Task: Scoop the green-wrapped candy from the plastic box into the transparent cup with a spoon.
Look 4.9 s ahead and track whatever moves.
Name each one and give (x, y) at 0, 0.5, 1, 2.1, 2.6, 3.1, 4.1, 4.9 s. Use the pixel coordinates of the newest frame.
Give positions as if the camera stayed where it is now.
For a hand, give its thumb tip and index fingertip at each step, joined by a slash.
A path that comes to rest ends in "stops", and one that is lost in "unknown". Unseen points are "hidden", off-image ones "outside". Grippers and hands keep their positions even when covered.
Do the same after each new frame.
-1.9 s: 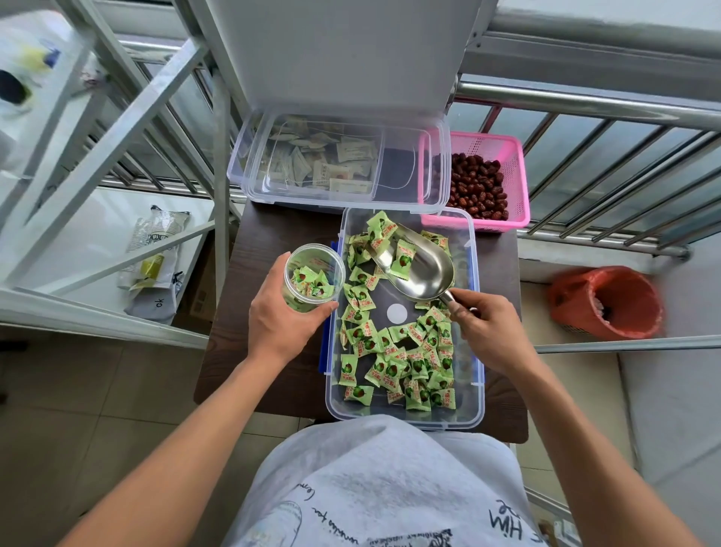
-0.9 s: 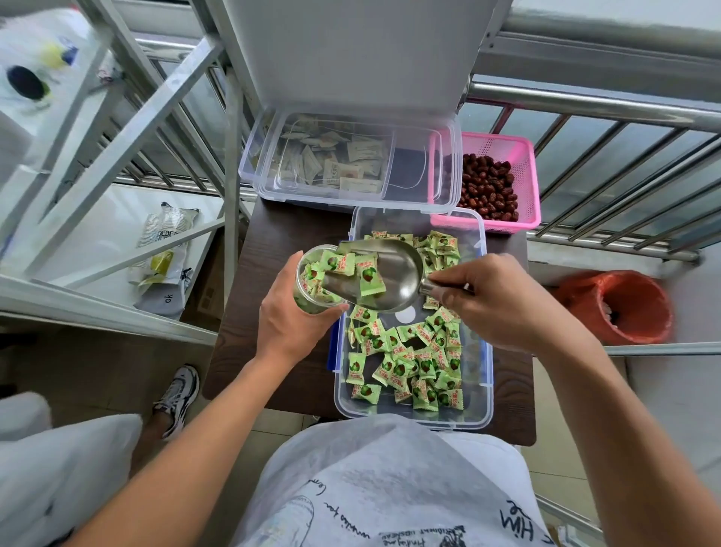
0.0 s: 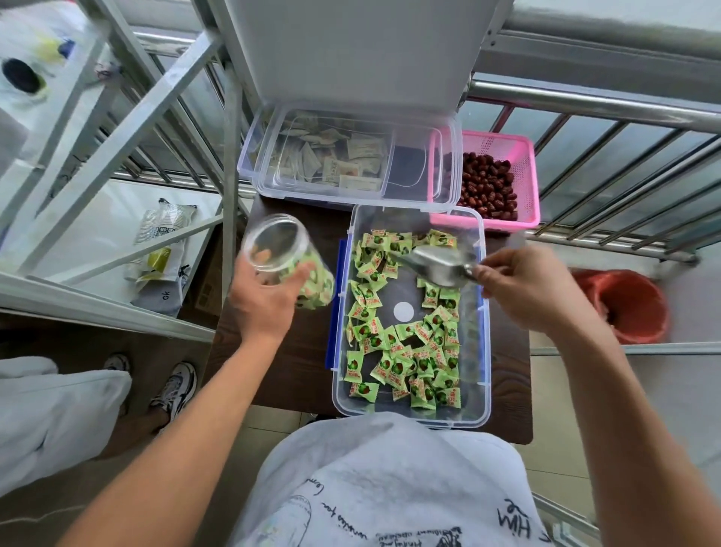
transparent plastic cup: (290, 262) (299, 267) (319, 273) (317, 267) (319, 268) (323, 270) (319, 271) (317, 275)
metal scoop: (440, 266) (417, 310) (394, 294) (401, 274) (423, 273) (415, 258) (403, 234) (417, 269)
left hand: (319, 267)/(271, 243) (327, 288)/(282, 247) (343, 295)/(299, 251) (342, 290)/(300, 248) (344, 291)/(301, 247) (347, 292)/(303, 248) (344, 295)/(296, 249) (340, 298)/(292, 257)
right hand: (470, 266)/(470, 277) (440, 316)/(445, 333) (422, 313)/(423, 326) (432, 302)/(427, 294) (455, 307)/(450, 297) (463, 294)/(455, 276) (448, 271)/(445, 259) (435, 290)/(440, 309)

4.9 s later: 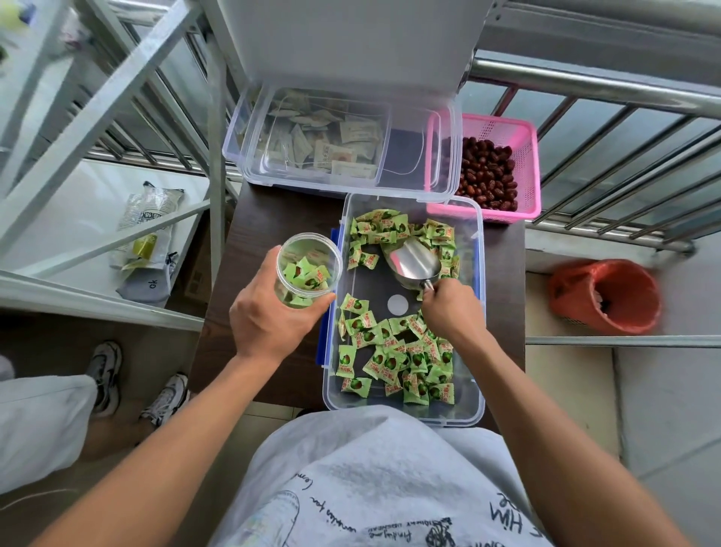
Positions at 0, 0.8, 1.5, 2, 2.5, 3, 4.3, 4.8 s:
transparent plastic cup: (306, 270) (312, 277) (311, 269) (307, 269) (307, 270) (278, 258) (301, 262) (289, 262)
metal scoop: (412, 262) (405, 255) (410, 252) (366, 264) (367, 264) (420, 288) (383, 265) (392, 266)
left hand: (331, 293)/(280, 250) (332, 302)/(282, 254) (334, 293)/(285, 246) (335, 290)/(288, 242) (334, 295)/(287, 245) (312, 271)/(267, 251) (327, 287)/(287, 248) (316, 284)/(278, 250)
right hand: (430, 285)/(435, 303) (421, 281)/(413, 290) (439, 282)/(431, 283) (417, 278)/(406, 265) (425, 279)/(415, 255) (447, 288)/(448, 283) (403, 301)/(404, 308) (407, 298)/(402, 304)

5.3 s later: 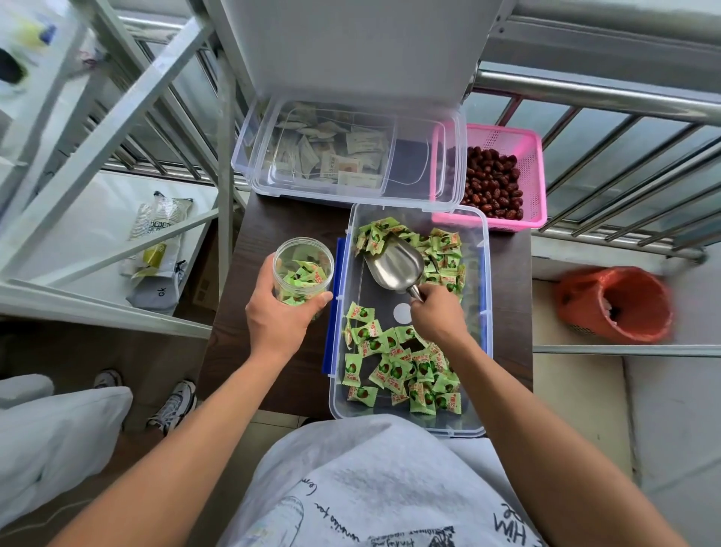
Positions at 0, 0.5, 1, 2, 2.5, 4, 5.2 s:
transparent plastic cup: (302, 272) (308, 271) (315, 274) (312, 278) (284, 268) (316, 272) (315, 272)
metal scoop: (395, 266) (392, 267) (403, 273) (364, 265) (432, 269) (422, 298) (403, 259)
left hand: (329, 294)/(291, 260) (335, 294)/(300, 259) (340, 297)/(305, 257) (338, 305)/(299, 255) (315, 287)/(270, 260) (341, 297)/(301, 253) (340, 297)/(299, 253)
right hand: (415, 299)/(410, 298) (416, 300)/(408, 296) (428, 307)/(421, 300) (419, 287)/(407, 272) (458, 279)/(458, 279) (441, 315)/(447, 336) (425, 291)/(422, 290)

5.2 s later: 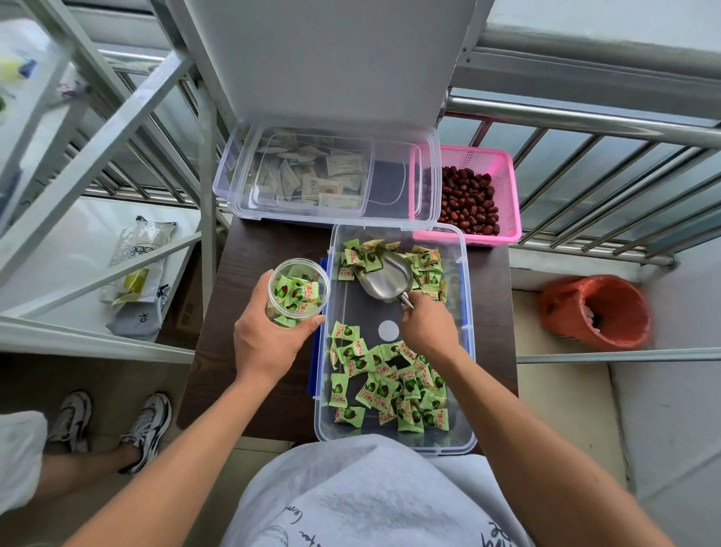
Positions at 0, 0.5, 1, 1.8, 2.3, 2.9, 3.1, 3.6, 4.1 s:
metal scoop: (385, 277) (389, 289) (394, 286) (343, 293) (423, 313) (427, 319) (426, 313) (416, 293) (413, 287)
left hand: (323, 317)/(281, 275) (323, 318)/(282, 273) (324, 319)/(282, 274) (322, 326)/(281, 274) (310, 313)/(265, 268) (319, 320)/(276, 275) stops
right hand: (408, 307)/(405, 307) (412, 320)/(403, 322) (427, 319)/(416, 318) (403, 300)/(396, 296) (451, 317)/(467, 344) (455, 327)/(462, 341) (450, 322)/(457, 334) (435, 308)/(441, 318) (428, 302)/(435, 313)

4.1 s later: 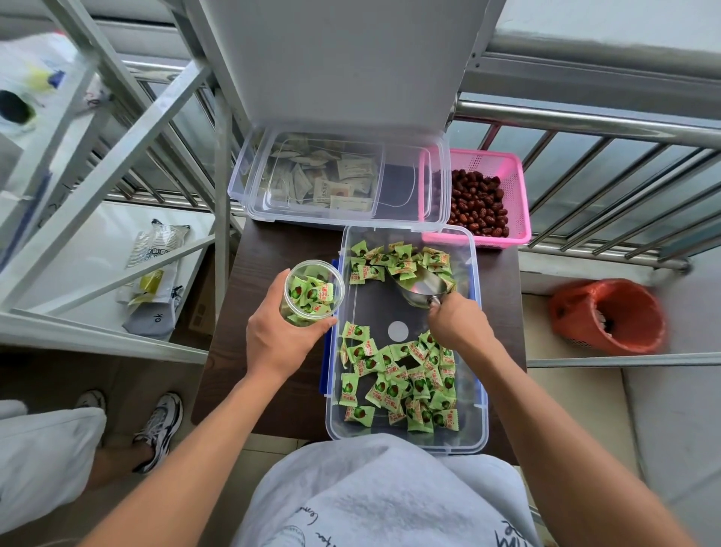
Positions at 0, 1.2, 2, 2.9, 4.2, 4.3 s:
metal scoop: (422, 288) (404, 288) (355, 288) (425, 305) (405, 280) (407, 284)
right hand: (438, 302)/(444, 314) (438, 317)/(444, 340) (393, 290)/(410, 306) (453, 319)/(456, 333) (423, 300)/(428, 316) (425, 302)/(431, 320)

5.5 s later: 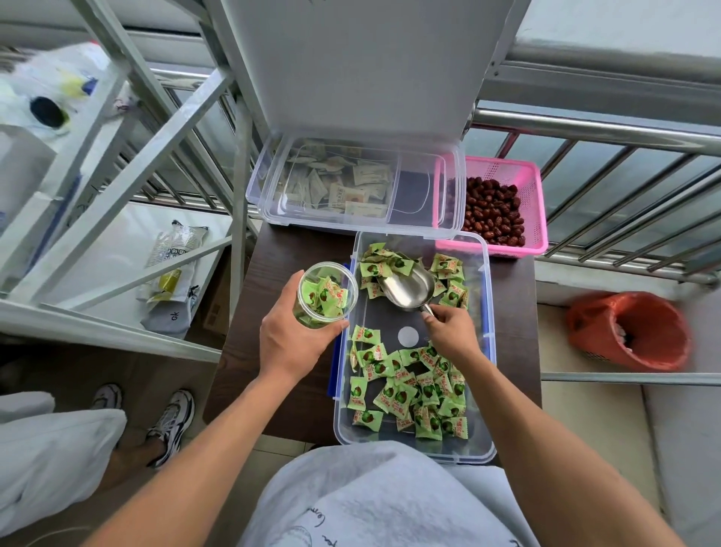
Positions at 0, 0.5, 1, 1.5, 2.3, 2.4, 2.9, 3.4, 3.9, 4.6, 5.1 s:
transparent plastic cup: (326, 295) (325, 295) (325, 296) (322, 298) (320, 298) (329, 304) (355, 341) (346, 329) (338, 308) (338, 315) (342, 313)
metal scoop: (408, 285) (413, 285) (426, 290) (395, 296) (381, 284) (389, 273) (411, 287) (417, 292) (462, 320) (430, 330) (416, 297)
clear plastic candy box with blue latches: (418, 344) (418, 344) (418, 344) (418, 344) (418, 344) (418, 344) (418, 344) (418, 344) (467, 350) (440, 347) (440, 346)
left hand: (345, 321)/(303, 273) (346, 322)/(304, 274) (345, 323)/(304, 274) (351, 322)/(309, 272) (344, 327)/(305, 283) (350, 330)/(306, 284) (376, 349)/(331, 295) (367, 335)/(329, 286) (357, 346)/(322, 287) (353, 354)/(326, 289) (355, 352)/(332, 287)
right hand: (426, 311)/(420, 314) (434, 311)/(426, 310) (449, 319)/(445, 316) (438, 322)/(429, 313) (426, 287)/(425, 283) (437, 282)/(438, 275) (439, 319)/(439, 312) (441, 333)/(431, 333) (491, 356)/(491, 369) (455, 353)/(459, 373) (438, 320)/(447, 340)

